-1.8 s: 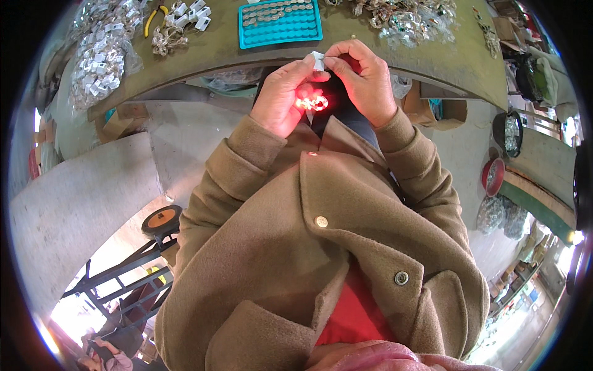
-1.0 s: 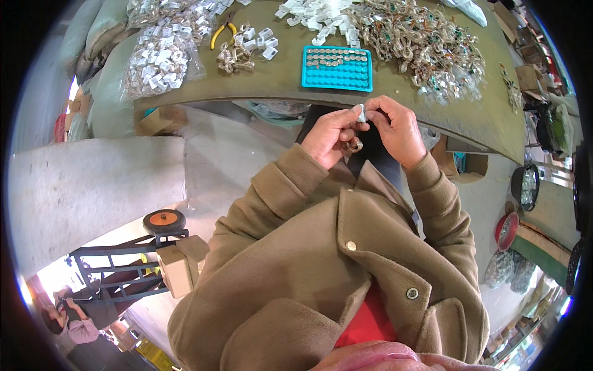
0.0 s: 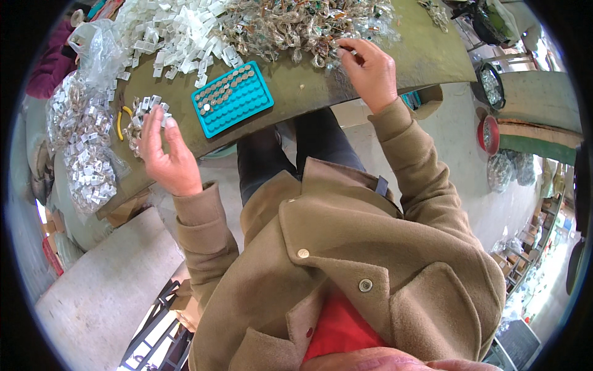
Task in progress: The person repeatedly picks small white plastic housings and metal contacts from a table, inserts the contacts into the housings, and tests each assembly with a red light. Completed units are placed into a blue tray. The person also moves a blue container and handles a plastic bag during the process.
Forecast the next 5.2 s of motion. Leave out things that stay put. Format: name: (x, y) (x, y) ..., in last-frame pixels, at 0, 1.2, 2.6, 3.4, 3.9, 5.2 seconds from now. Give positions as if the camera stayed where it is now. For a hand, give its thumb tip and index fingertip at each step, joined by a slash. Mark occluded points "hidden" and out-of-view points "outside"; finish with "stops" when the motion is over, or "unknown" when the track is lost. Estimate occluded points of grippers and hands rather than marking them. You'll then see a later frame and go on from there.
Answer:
coiled LED string with small circuit board: hidden (288, 66) (258, 116) (259, 121) (265, 149) (273, 141)
small white hinged plastic housing: hidden hidden hidden (230, 97) (228, 111) (237, 122)
left hand: (169, 121)/(161, 108) (261, 118)/(254, 83) (228, 103)/(227, 99) (234, 111)/(227, 96) (225, 129)/(226, 109) (235, 127)/(238, 118)
right hand: (340, 52)/(339, 43) (319, 53)/(299, 45) (265, 83)/(264, 82) (246, 101)/(247, 98) (248, 118)/(247, 119) (258, 131)/(253, 123)

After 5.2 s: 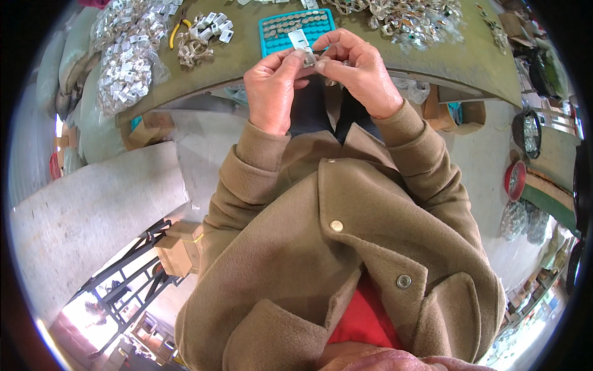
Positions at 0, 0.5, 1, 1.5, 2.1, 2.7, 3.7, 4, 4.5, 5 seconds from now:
coiled LED string with small circuit board: (331, 76) (329, 71) (286, 67) (294, 77) (294, 76) hidden (294, 75) (302, 82) (317, 88) (331, 95)
small white hinged plastic housing: (302, 47) (283, 46) (252, 45) (268, 49) (273, 45) (281, 51) (270, 48) (281, 48) (304, 49) (319, 58)
left hand: (299, 51)/(302, 48) (275, 52)/(284, 46) (251, 55)/(262, 49) (267, 59)/(274, 56) (268, 57)/(278, 50) (277, 65)/(283, 57) (270, 56)/(279, 52) (281, 59)/(290, 55) (298, 63)/(304, 52) (304, 67)/(314, 62)
right hand: (321, 60)/(318, 52) (314, 63)/(318, 55) (315, 38)/(314, 34) (298, 32)/(295, 29) (293, 36)/(292, 30) (287, 59)/(284, 56) (287, 40)/(279, 33) (290, 50)/(285, 45) (304, 53)/(307, 40) (315, 55)/(305, 59)

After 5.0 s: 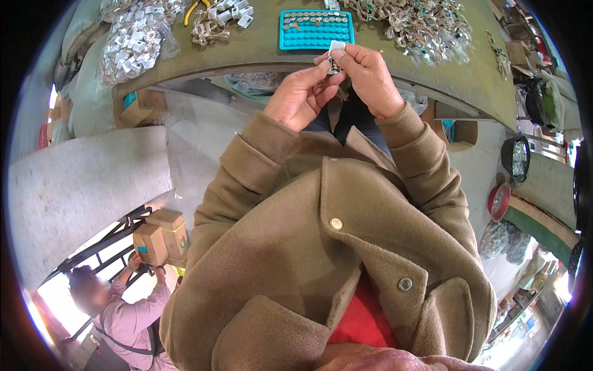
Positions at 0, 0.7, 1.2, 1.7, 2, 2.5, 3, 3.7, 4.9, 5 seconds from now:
coiled LED string with small circuit board: (341, 94) (339, 93) (359, 109) (349, 119) (347, 119) (346, 117) (342, 109) (336, 102) (316, 97) (312, 95)
small white hinged plastic housing: (335, 57) (339, 70) (359, 86) (369, 84) (365, 83) (363, 83) (357, 75) (343, 62) (323, 61) (318, 60)
left hand: (319, 63)/(329, 60) (326, 65)/(334, 73) (357, 86)/(365, 87) (366, 83)/(374, 90) (362, 81)/(370, 88) (356, 74)/(369, 83) (347, 69)/(363, 75) (330, 55)/(350, 59) (315, 54)/(323, 63) (310, 54)/(318, 63)
right hand: (333, 54)/(321, 56) (341, 80)/(335, 59) (388, 89)/(400, 69) (389, 81)/(398, 68) (391, 81)/(394, 75) (393, 64)/(396, 63) (392, 52)/(392, 39) (380, 47)/(373, 43) (335, 57)/(327, 53) (332, 58)/(324, 54)

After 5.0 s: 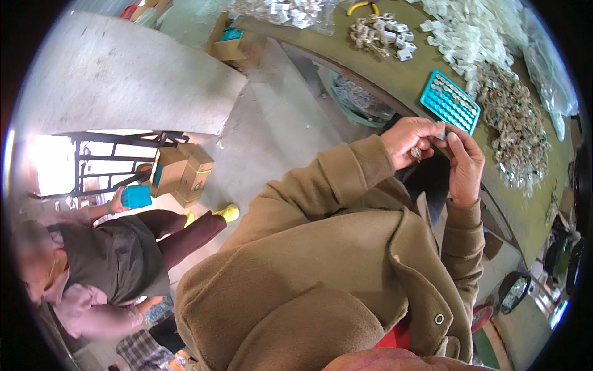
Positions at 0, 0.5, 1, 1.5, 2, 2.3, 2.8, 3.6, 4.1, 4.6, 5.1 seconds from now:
coiled LED string with small circuit board: (417, 153) (409, 154) (408, 156) (382, 144) hidden hidden hidden (420, 73) stops
small white hinged plastic housing: (441, 131) (437, 136) (441, 138) (404, 112) (443, 70) hidden hidden hidden (439, 60) stops
stack of empty blue plastic trays: (136, 197) (136, 197) (136, 197) (136, 197) (136, 197) (136, 197) (359, 40) (363, 14) (570, 212) (563, 230) (569, 230)
left hand: (440, 124)/(440, 134) (435, 127)/(436, 136) (440, 131)/(437, 138) (401, 103)/(412, 107) (447, 76)/(447, 69) (446, 66)/(447, 56) (432, 86)/(436, 69) (378, 82)/(386, 79) (399, 70)/(407, 65) (460, 116)/(465, 114) (495, 158)/(498, 158)
right hand: (450, 136)/(446, 129) (443, 137)/(441, 134) (443, 141)/(442, 136) (445, 96)/(446, 81) (465, 61)/(460, 50) (456, 36)/(454, 28) (399, 43)/outside (399, 12)/outside unknown

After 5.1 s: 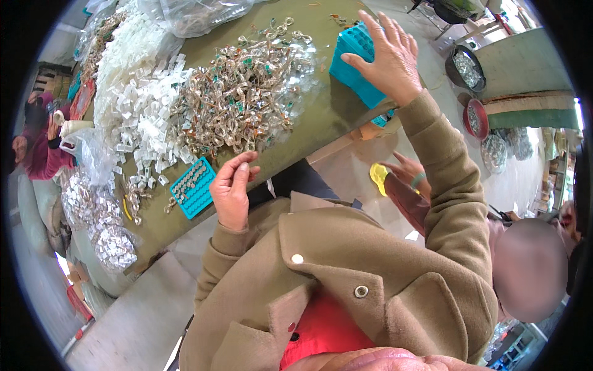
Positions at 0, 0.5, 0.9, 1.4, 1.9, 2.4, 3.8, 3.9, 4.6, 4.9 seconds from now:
coiled LED string with small circuit board: (170, 205) (170, 205) (170, 205) hidden hidden hidden (187, 218) (183, 219) hidden hidden
small white hinged plastic housing: (163, 180) (163, 180) (163, 180) (163, 180) hidden hidden (173, 194) (173, 196) hidden hidden
stack of empty blue plastic trays: (359, 65) (362, 59) (347, 71) hidden hidden hidden (335, 45) stops
left hand: (242, 166)/(247, 155) (254, 176)/(260, 167) (241, 182)/(246, 172) (178, 206)/(174, 193) (161, 188)/(154, 179) (147, 184)/(152, 180) (175, 210)/(179, 203) (173, 210)/(177, 204) (163, 173)/(139, 163) (167, 194)/(152, 186)
right hand: (350, 59)/(365, 12) (366, 59)/(395, 35) (341, 47)/(370, 13) (378, 119)/(379, 90) (273, 204)/(265, 200) (275, 208)/(267, 203) (177, 197)/(173, 188) (177, 197)/(173, 187) (194, 184)/(189, 181) (200, 183)/(195, 183)

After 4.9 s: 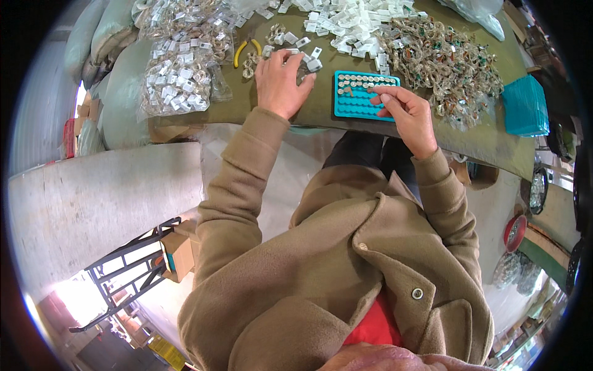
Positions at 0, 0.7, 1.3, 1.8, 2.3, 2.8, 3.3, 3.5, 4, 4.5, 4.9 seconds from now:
small white hinged plastic housing: hidden hidden hidden (358, 28) (365, 98) (383, 100) (339, 78) (336, 79) (340, 51) (374, 75) (384, 86)
coiled LED string with small circuit board: hidden hidden hidden hidden hidden hidden (408, 34) (413, 39) (405, 54) (383, 108) (395, 121)
left hand: (311, 75)/(301, 55) (305, 64)/(292, 40) (308, 66)/(300, 55) (320, 60)/(322, 51) (361, 103)/(364, 106) (378, 103)/(384, 106) (359, 81)/(360, 82) (360, 80)/(364, 82) (373, 52)/(379, 44) (395, 80)/(397, 85) (409, 95)/(407, 93)
right hand: (385, 96)/(374, 90) (390, 96)/(381, 90) (355, 45)/(352, 40) (362, 30)/(357, 27) (403, 88)/(400, 90) (393, 39)/(401, 42) (414, 24)/(410, 21) (422, 25)/(417, 18) (426, 35)/(413, 27) (414, 78)/(404, 67) (428, 94)/(429, 83)

